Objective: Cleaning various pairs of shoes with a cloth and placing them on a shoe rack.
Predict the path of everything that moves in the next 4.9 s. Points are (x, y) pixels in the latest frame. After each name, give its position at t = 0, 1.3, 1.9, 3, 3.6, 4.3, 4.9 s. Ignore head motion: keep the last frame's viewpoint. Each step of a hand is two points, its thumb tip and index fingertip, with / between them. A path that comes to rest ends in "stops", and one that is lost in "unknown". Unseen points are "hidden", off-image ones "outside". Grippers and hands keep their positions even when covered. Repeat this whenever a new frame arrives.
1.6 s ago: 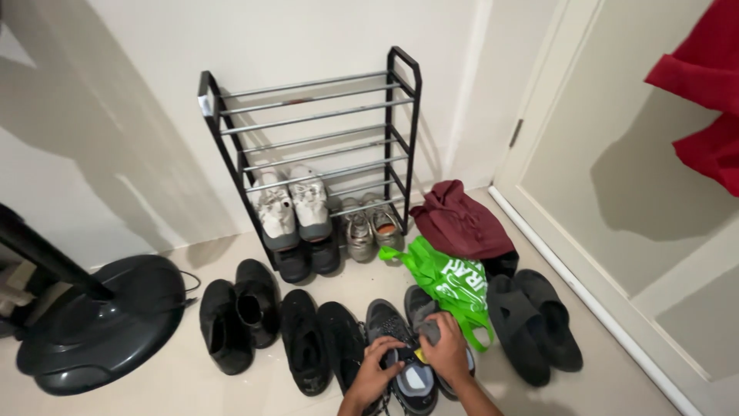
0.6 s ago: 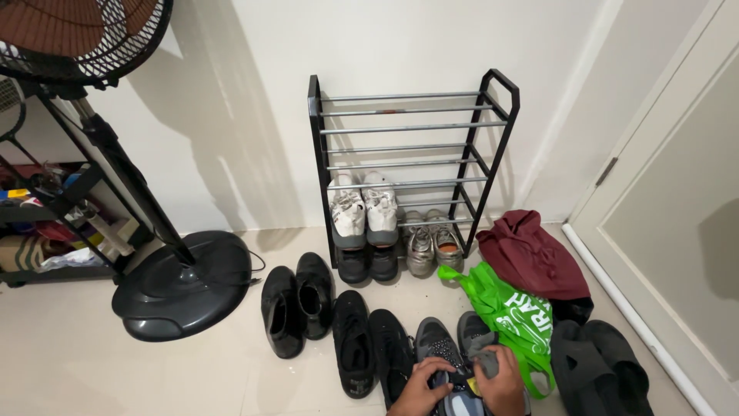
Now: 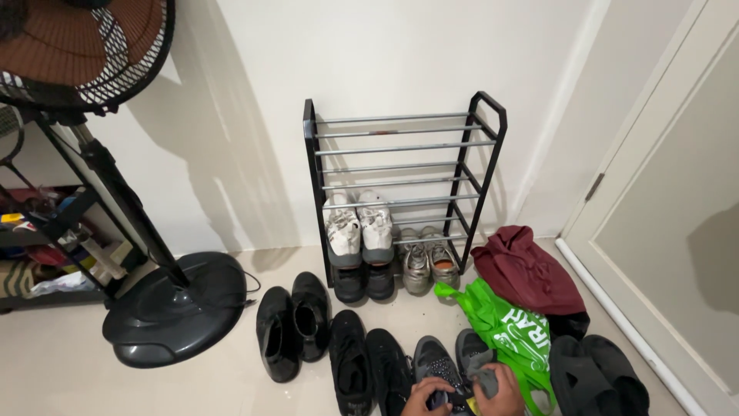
grey and yellow cleaning cloth: (484, 385) (484, 386) (483, 387) (484, 387) (483, 386) (482, 386) (509, 371)
left hand: (450, 409)/(452, 391) (451, 409)/(452, 391) (451, 411)/(452, 392) (451, 408)/(452, 391) (450, 408)/(451, 391) (449, 407)/(450, 390) (465, 397)/(469, 385)
right hand: (475, 378)/(484, 367) (477, 379)/(487, 367) (478, 379)/(487, 369) (477, 377)/(487, 367) (477, 378)/(486, 368) (476, 381)/(486, 368) (524, 362)/(513, 366)

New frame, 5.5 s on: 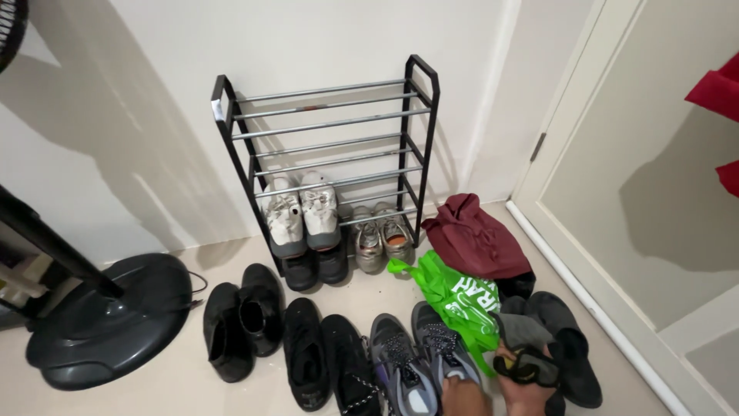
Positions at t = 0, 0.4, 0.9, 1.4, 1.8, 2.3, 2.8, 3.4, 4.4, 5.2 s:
grey and yellow cleaning cloth: (525, 349) (532, 345) (519, 342) (513, 343) (520, 342) (513, 341) (511, 342) (486, 337) (381, 250) (422, 287)
grey and purple sneaker: (446, 356) (435, 348) (364, 326) (367, 364) (374, 362) (356, 291) (346, 316) (362, 324) (348, 302) (347, 297)
left hand: (489, 399)/(471, 393) (423, 346)/(419, 340) (383, 371)/(370, 361) (376, 348)/(363, 366) (366, 337)/(365, 347) (369, 338)/(364, 349) (341, 343)/(350, 329) (378, 344)/(382, 352) (366, 305)/(387, 306) (351, 305)/(373, 301)
right hand: (549, 349)/(530, 335) (559, 342)/(541, 325) (542, 341)/(530, 329) (539, 339)/(527, 328) (546, 339)/(533, 321) (538, 338)/(525, 329) (535, 338)/(522, 326) (513, 338)/(498, 327) (393, 278)/(369, 244) (439, 295)/(424, 270)

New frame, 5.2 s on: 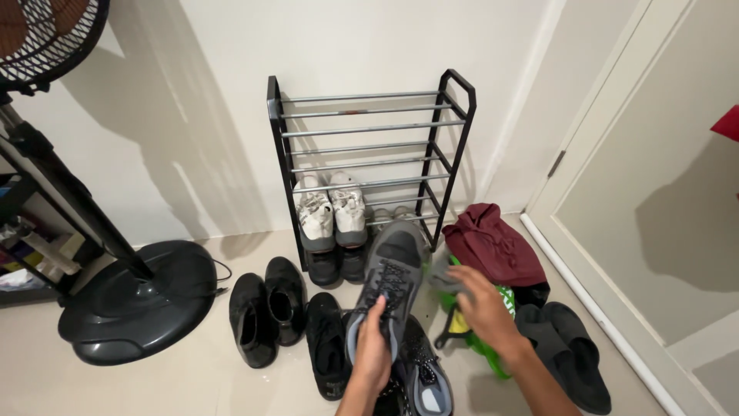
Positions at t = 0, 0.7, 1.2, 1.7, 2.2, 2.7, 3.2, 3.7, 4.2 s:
grey and yellow cleaning cloth: (448, 289) (427, 271) (417, 340) (438, 274) (418, 348) (467, 277) (366, 326) (465, 243) (408, 270)
grey and purple sneaker: (388, 291) (393, 286) (393, 296) (405, 311) (387, 296) (386, 309) (389, 306) (380, 317) (376, 314)
left hand: (382, 300)/(401, 299) (375, 300)/(395, 286) (366, 303)/(394, 291) (381, 317)/(406, 305) (361, 306)/(387, 294) (417, 325)/(416, 327) (417, 351)/(414, 327) (409, 346)/(405, 336) (410, 340)/(410, 326)
right hand: (463, 297)/(451, 274) (427, 291)/(428, 253) (412, 364)/(413, 328) (437, 264)/(440, 240) (418, 373)/(412, 337) (469, 278)/(469, 251) (387, 357)/(358, 341) (468, 256)/(454, 228) (421, 293)/(396, 280)

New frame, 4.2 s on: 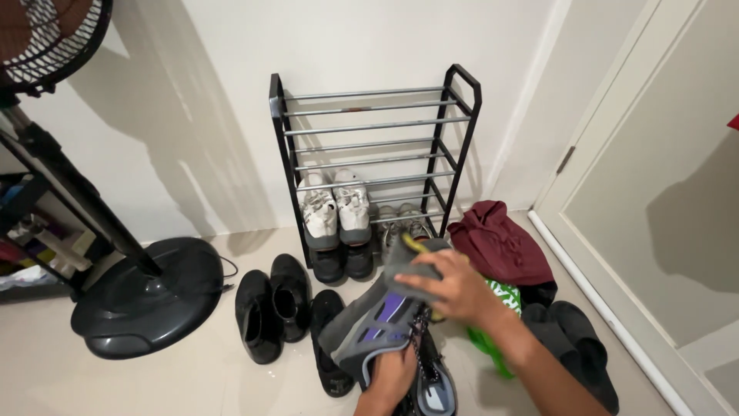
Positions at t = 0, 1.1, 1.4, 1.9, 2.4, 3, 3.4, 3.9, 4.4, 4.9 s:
grey and yellow cleaning cloth: (410, 268) (360, 317) (419, 268) (368, 316) (427, 278) (417, 275) (395, 281) (408, 258) (433, 256) (397, 287)
grey and purple sneaker: (379, 312) (387, 302) (373, 315) (390, 301) (389, 302) (385, 304) (385, 299) (391, 299) (395, 301) (400, 299)
left hand: (413, 338)/(413, 323) (412, 334)/(407, 314) (409, 331)/(408, 315) (424, 329)/(424, 310) (418, 328)/(415, 312) (416, 328)/(415, 317) (416, 318)/(416, 308) (419, 310)/(418, 316) (426, 309)/(424, 307) (423, 318)/(423, 314)
right hand: (423, 292)/(397, 279) (397, 337)/(370, 316) (429, 296)/(402, 283) (407, 344)/(374, 328) (433, 307)/(408, 286) (432, 298)/(407, 278) (414, 303)/(385, 295) (423, 277)/(401, 266) (438, 271)/(419, 252) (410, 310)/(387, 298)

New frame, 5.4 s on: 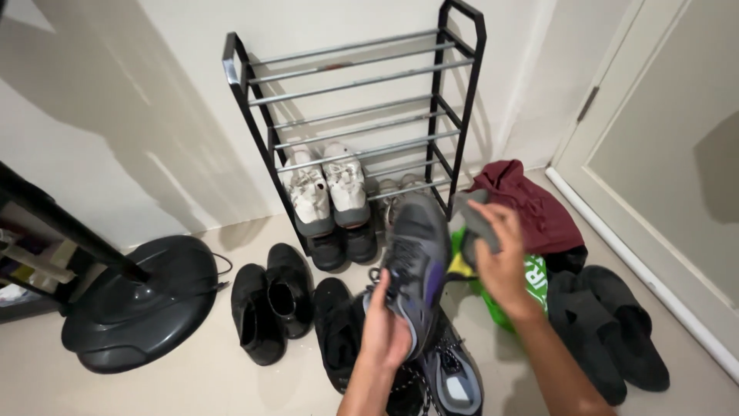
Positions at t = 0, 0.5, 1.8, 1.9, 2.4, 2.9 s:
grey and yellow cleaning cloth: (476, 229) (426, 326) (439, 335) (438, 334) (447, 275) (437, 251)
grey and purple sneaker: (413, 275) (392, 272) (408, 313) (407, 311) (404, 288) (409, 279)
left hand: (388, 271)/(414, 263) (359, 276)/(383, 262) (396, 297)/(415, 301) (411, 309)/(423, 323) (378, 272)/(409, 268) (367, 254)/(422, 247)
right hand: (486, 240)/(473, 208) (432, 357)/(421, 330) (442, 366)/(434, 340) (443, 362)/(435, 335) (443, 301)/(437, 261) (429, 276)/(417, 236)

